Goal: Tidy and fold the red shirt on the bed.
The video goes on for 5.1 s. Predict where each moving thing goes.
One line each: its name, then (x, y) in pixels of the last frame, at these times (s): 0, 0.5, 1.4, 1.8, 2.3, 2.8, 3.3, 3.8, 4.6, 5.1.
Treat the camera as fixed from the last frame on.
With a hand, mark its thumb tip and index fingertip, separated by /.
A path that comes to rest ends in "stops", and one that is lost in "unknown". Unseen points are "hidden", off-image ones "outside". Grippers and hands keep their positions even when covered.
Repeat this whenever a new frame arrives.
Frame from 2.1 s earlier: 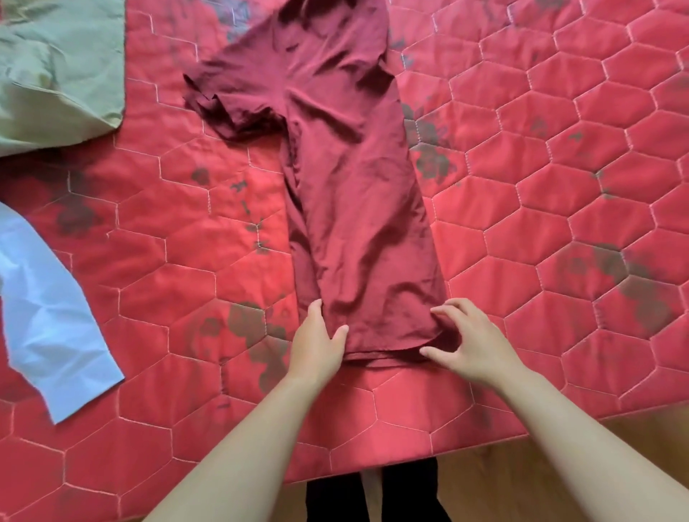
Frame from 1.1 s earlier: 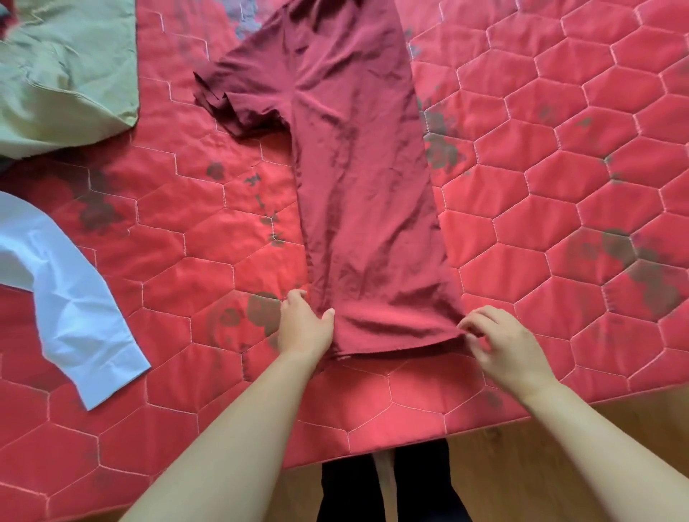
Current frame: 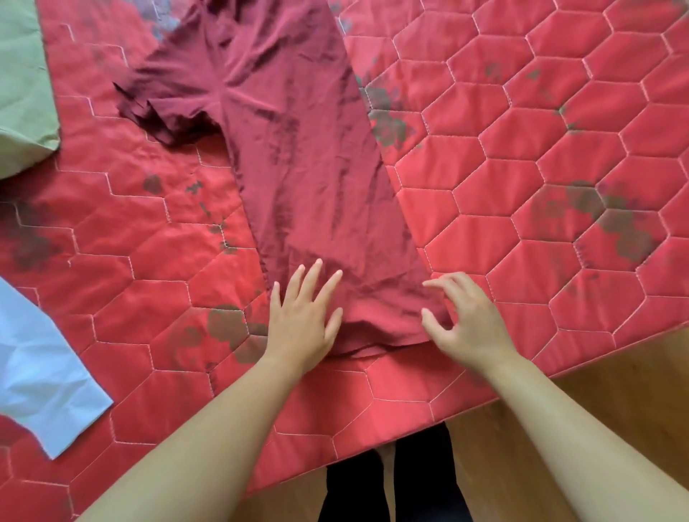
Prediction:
dark red short-sleeved shirt: (307, 172) (303, 156) (282, 104) (280, 120) (294, 113) (294, 115) (291, 106) (304, 132) (312, 179) (317, 203)
left hand: (339, 309)/(337, 270) (305, 230)/(287, 191) (163, 99)/(108, 118) (158, 86)/(151, 93) (307, 103)/(317, 84) (257, 100)/(251, 99) (258, 87)/(251, 97) (285, 133)/(279, 100) (303, 330)/(284, 296) (312, 374)/(312, 336)
right hand: (423, 313)/(423, 288) (323, 204)/(318, 181) (213, 110)/(206, 81) (264, 95)/(261, 63) (348, 66)/(345, 55) (313, 64)/(312, 64) (296, 55)/(295, 33) (303, 109)/(291, 86) (404, 290)/(400, 263) (422, 341)/(411, 316)

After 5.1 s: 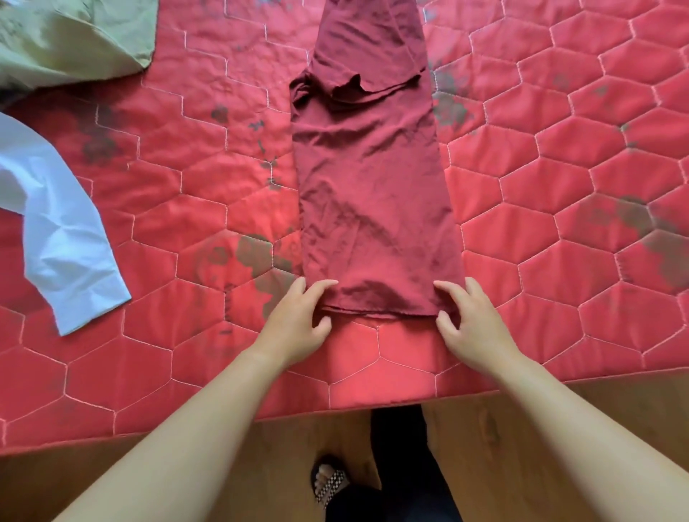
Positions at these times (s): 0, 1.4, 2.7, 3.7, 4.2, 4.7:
dark red short-sleeved shirt: (371, 151) (369, 45) (378, 136) (368, 79) (365, 72) (376, 96)
left hand: (326, 316)/(335, 281) (322, 97)/(291, 66) (340, 146)/(326, 127) (357, 88)/(355, 65) (344, 181)/(343, 172) (339, 216)/(350, 206)
right hand: (442, 311)/(436, 285) (414, 81)/(435, 59) (409, 128)/(415, 119) (385, 64)/(390, 46) (413, 173)/(415, 168) (437, 194)/(433, 192)

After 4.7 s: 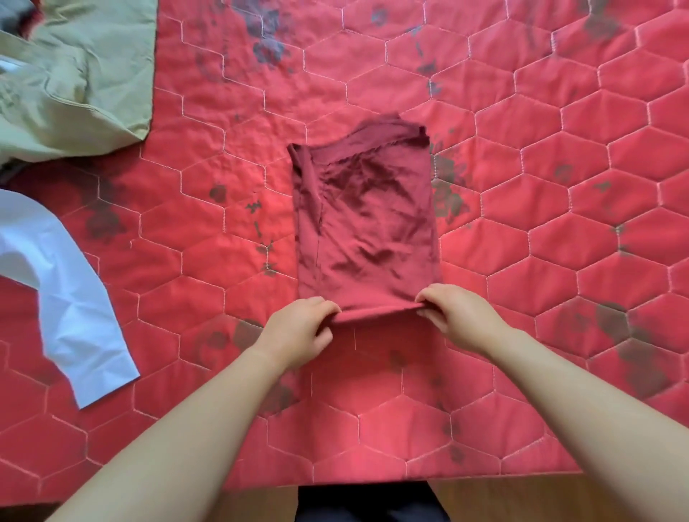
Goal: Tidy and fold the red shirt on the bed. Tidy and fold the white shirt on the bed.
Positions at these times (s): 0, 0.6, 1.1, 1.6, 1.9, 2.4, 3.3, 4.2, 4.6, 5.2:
dark red short-sleeved shirt: (366, 221) (370, 215) (366, 220) (373, 221) (417, 256) (418, 258) (427, 267) stops
white long-sleeved button shirt: (67, 296) (67, 296) (67, 296) (67, 296) (67, 296) (67, 296) (67, 296) (67, 296) outside outside
left hand: (326, 328)/(338, 311) (316, 175)/(321, 154) (347, 227)/(349, 196) (359, 217)/(349, 187) (404, 253)/(396, 220) (405, 271)/(405, 236) outside outside outside outside
right hand: (420, 308)/(417, 302) (413, 161)/(416, 150) (383, 199)/(380, 170) (390, 209)/(396, 179) (440, 245)/(448, 215) (427, 263)/(431, 233) (13, 351)/(34, 307) outside outside outside

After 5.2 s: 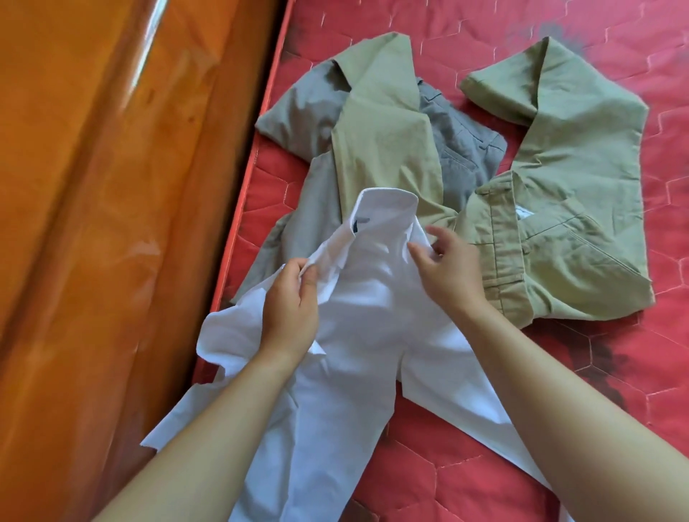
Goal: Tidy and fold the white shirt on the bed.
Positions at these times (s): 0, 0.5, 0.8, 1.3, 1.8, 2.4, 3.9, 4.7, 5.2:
white long-sleeved button shirt: (350, 344) (410, 500) outside hidden hidden outside outside outside outside
left hand: (310, 265)/(318, 271) (387, 485)/(393, 483) unknown
right hand: (412, 242)/(427, 227) outside unknown

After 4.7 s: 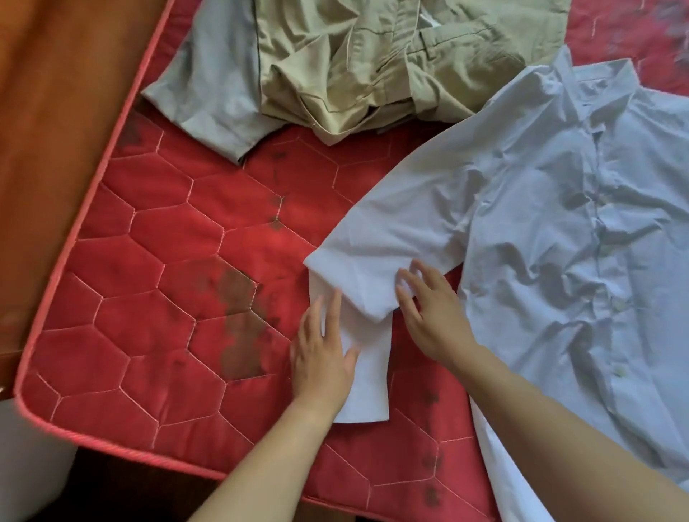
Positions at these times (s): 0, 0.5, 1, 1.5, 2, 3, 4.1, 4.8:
white long-sleeved button shirt: (598, 274) (592, 272) (606, 295) (606, 295) (628, 300) (646, 334) (659, 366) (605, 316)
left hand: (356, 343)/(332, 290) (305, 322)/(310, 273) (433, 337)/(426, 286) (656, 401)/(640, 355) (611, 461)/(599, 419) (533, 518)/(519, 469) outside/(561, 496) outside
right hand: (400, 286)/(399, 270) (377, 300)/(387, 266) (577, 356)/(585, 317) outside outside outside/(646, 494) outside outside

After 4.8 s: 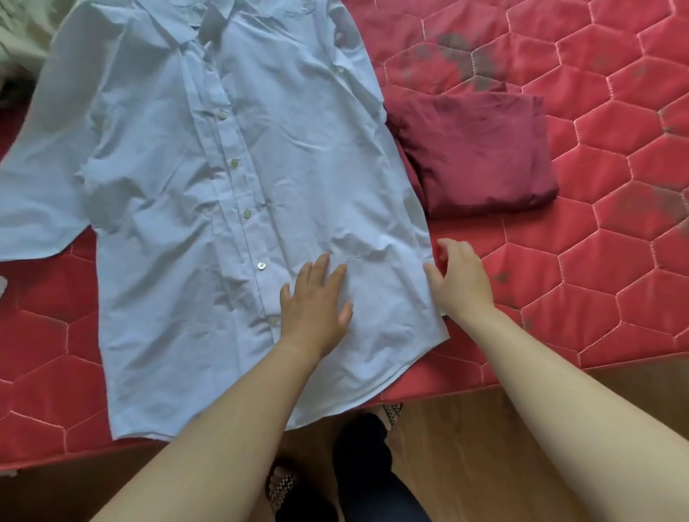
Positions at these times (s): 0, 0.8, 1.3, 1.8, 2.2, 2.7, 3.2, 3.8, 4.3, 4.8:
dark red short-sleeved shirt: (474, 153) (474, 153) (474, 153) (464, 158) (480, 170) (592, 128) (620, 106) stops
white long-sleeved button shirt: (253, 210) (268, 126) (273, 152) (275, 150) (286, 145) (316, 108) (280, 145) (288, 134) (294, 136) (320, 113)
left hand: (348, 299)/(339, 260) (425, 183)/(417, 163) (492, 101)/(441, 121) (442, 135)/(418, 92) (457, 137)/(441, 99) (539, 100)/(510, 62) (446, 118)/(425, 120) (422, 84)/(427, 71) (486, 142)/(454, 116) (552, 104)/(556, 112)
right hand: (429, 265)/(437, 250) (646, 62)/(638, 57) (528, 136)/(513, 128) (477, 120)/(478, 87) (508, 126)/(515, 115) (620, 83)/(632, 61) (505, 101)/(502, 91) (566, 110)/(559, 109) (587, 147)/(587, 142) (606, 131)/(597, 118)

